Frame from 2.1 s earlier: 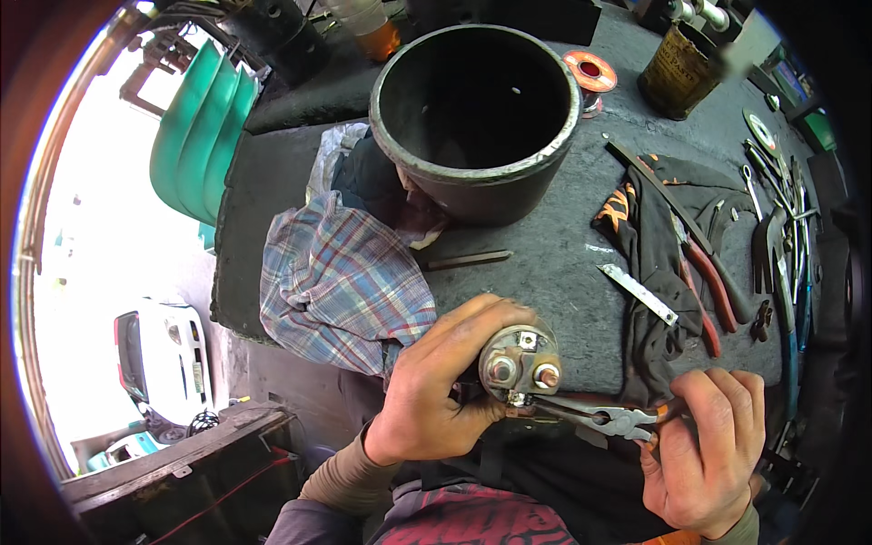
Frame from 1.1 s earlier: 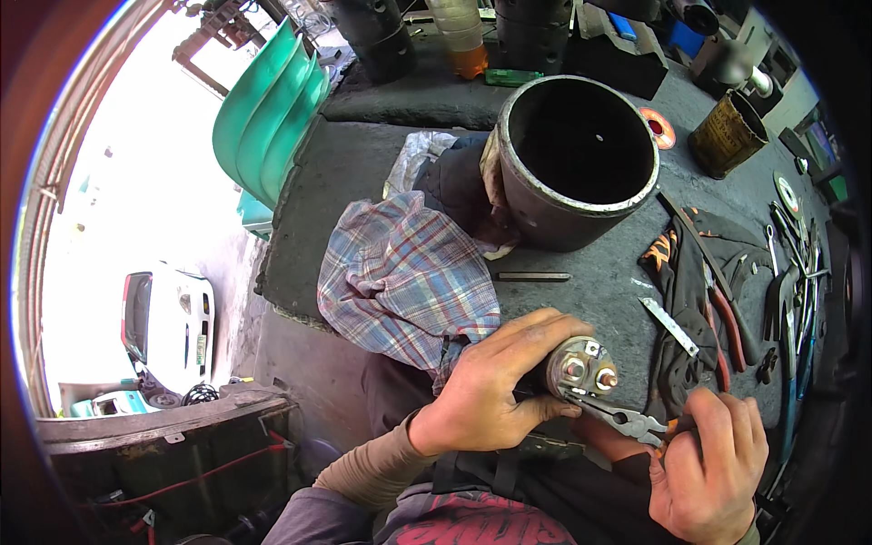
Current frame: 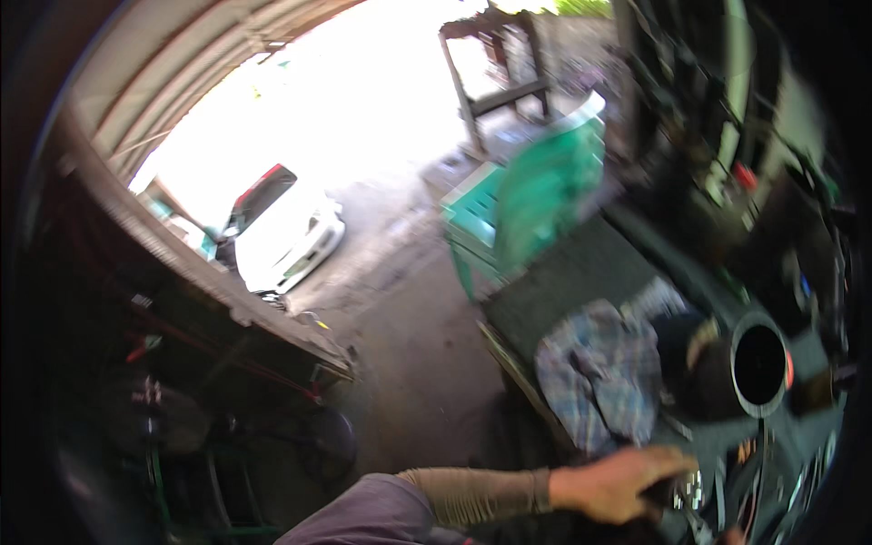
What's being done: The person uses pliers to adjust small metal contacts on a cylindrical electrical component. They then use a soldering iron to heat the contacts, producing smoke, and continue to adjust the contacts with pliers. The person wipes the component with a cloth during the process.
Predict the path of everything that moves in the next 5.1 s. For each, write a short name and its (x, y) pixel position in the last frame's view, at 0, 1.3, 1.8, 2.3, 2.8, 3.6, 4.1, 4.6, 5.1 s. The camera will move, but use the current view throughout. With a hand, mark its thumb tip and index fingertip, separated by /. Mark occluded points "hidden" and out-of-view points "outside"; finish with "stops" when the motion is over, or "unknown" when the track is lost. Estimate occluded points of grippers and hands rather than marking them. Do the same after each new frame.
cylindrical metal solenoid with terminals: (680, 490) (684, 479) (662, 479) (665, 481) (665, 484) (663, 487) (649, 482) stops
long-nose pliers with black and orange handles: (715, 534) outside (730, 488) (715, 489) (714, 490) (745, 483) (757, 465) stops
left hand: (648, 518)/(696, 460) outside (646, 521)/(665, 439) (656, 520)/(677, 441) (653, 518)/(676, 444) (649, 518)/(675, 459) (641, 509)/(660, 455) (642, 493)/(677, 401) (700, 108)/(695, 92)
right hand: outside outside/(734, 506) unknown

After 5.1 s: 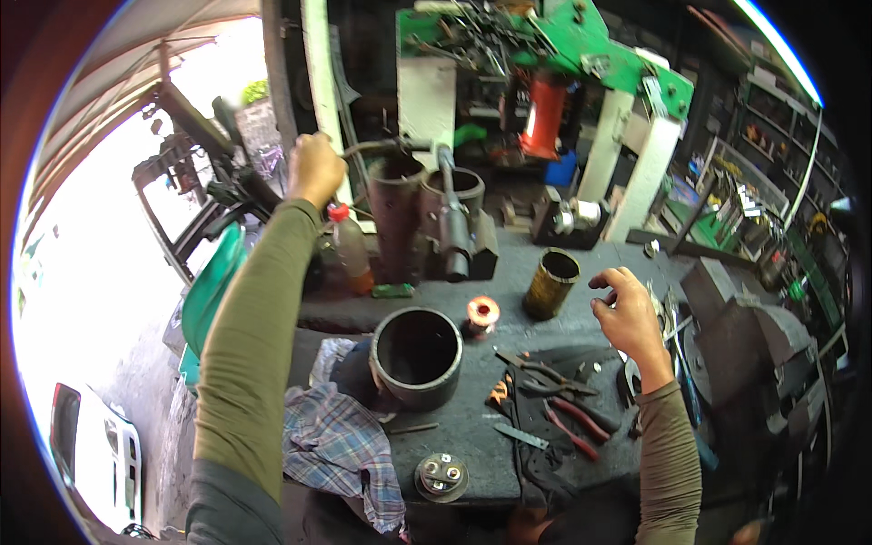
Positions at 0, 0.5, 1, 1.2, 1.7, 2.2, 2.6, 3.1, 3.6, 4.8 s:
cylindrical metal solenoid with terminals: (440, 477) (440, 477) (440, 477) (440, 477) (445, 471) (448, 462) (457, 462) (459, 468) stops
flat metal blade strip: (520, 436) (520, 436) (544, 433) (598, 377) (581, 253) (580, 260) (540, 453) (492, 486) (479, 492) (489, 491)
left hand: (331, 155)/(326, 142) (328, 144)/(315, 150) (333, 178)/(314, 151) (326, 392)/(306, 354) (470, 493)/(432, 445) (471, 487)/(446, 441) (474, 486)/(443, 440) (481, 493)/(443, 445) stops
right hand: (596, 306)/(597, 287) (563, 434)/(560, 420) (548, 441)/(554, 431) (595, 380)/(596, 376) (582, 246)/(581, 241) (595, 252)/(589, 249) (578, 461)/(572, 449) (525, 503)/(524, 488) (508, 522)/(499, 506) (517, 507)/(517, 493)

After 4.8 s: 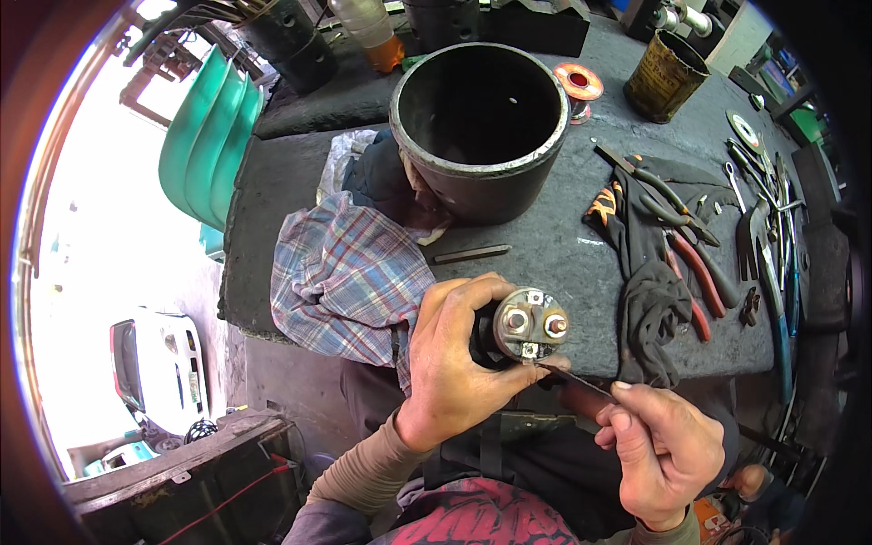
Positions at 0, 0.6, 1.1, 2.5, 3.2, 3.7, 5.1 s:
right hand: (615, 411)/(617, 386) (617, 387)/(610, 375) (623, 385)/(621, 373) (604, 414)/(614, 390) (609, 394)/(614, 371) (625, 395)/(632, 373) (625, 404)/(630, 375)

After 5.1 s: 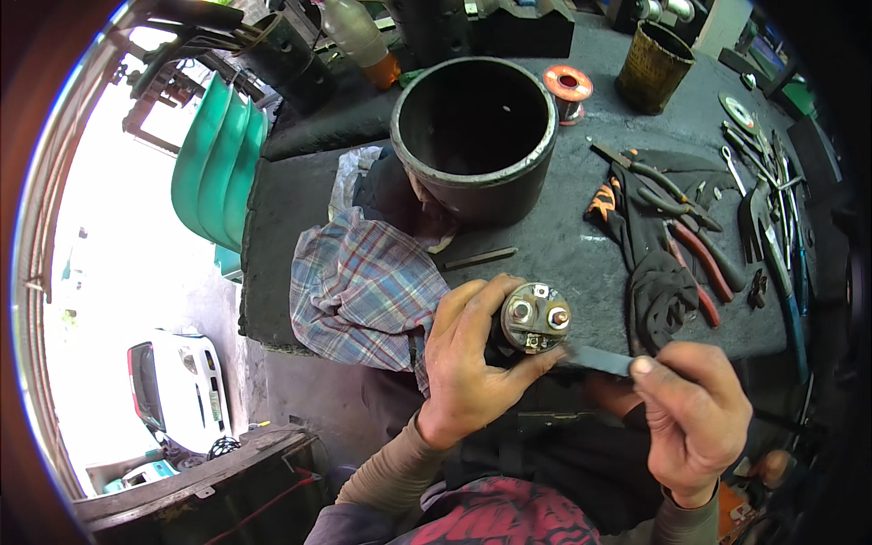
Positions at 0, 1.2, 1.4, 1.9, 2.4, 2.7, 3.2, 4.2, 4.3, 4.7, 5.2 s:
flat metal blade strip: (599, 360) (679, 227) stops
plaid cloth: (365, 292) (428, 389) (348, 384) (414, 299) (421, 304) stops
left hand: (556, 352)/(516, 285) (347, 408)/(362, 405) (234, 333)/(241, 336) (368, 213)/(355, 205) (380, 242)/(368, 240) (379, 239)/(370, 236) (373, 239)/(365, 236) (375, 236)/(368, 234) (376, 236)/(369, 234) (375, 233)/(367, 232) (369, 231)/(365, 231)
right hand: (636, 393)/(638, 363) (456, 442)/(463, 425) (455, 439)/(490, 424) (594, 433)/(592, 405) (550, 480)/(553, 463) (579, 461)/(579, 450) (568, 453)/(568, 443) (570, 449)/(572, 438) (570, 449)/(570, 438) (569, 451)/(568, 440) (566, 457)/(562, 440)

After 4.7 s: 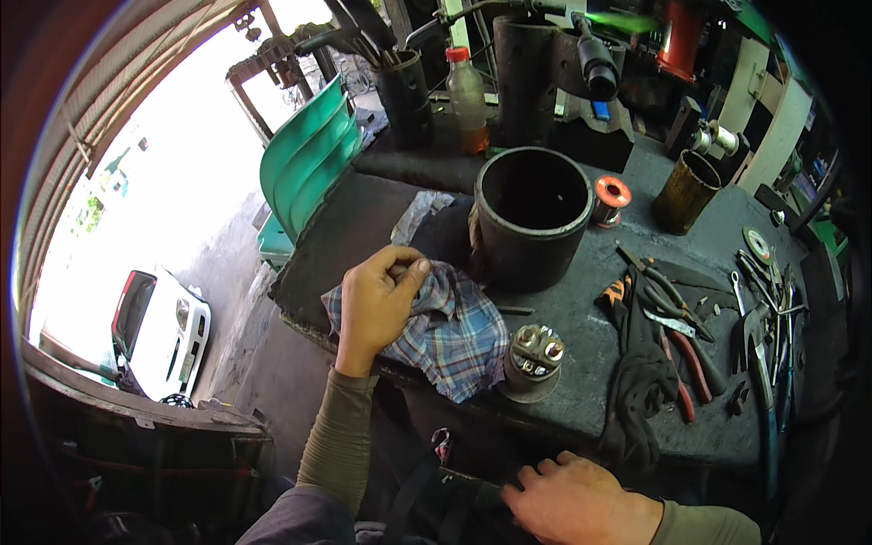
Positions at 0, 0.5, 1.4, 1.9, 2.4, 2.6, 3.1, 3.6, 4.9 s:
left hand: (424, 264)/(417, 262) (420, 260)/(415, 260) (420, 260)/(414, 259) (437, 261)/(427, 254) (458, 287)/(441, 270) (425, 293)/(413, 280) (401, 226)/(394, 212) (430, 231)/(419, 265) (427, 243)/(419, 256)
right hand: (524, 509)/(526, 499) (520, 513)/(520, 498) (523, 516)/(523, 497) (524, 511)/(526, 488) (531, 518)/(533, 496) (520, 512)/(525, 494) (504, 513)/(509, 493) (519, 509)/(525, 493) (517, 531)/(516, 505)

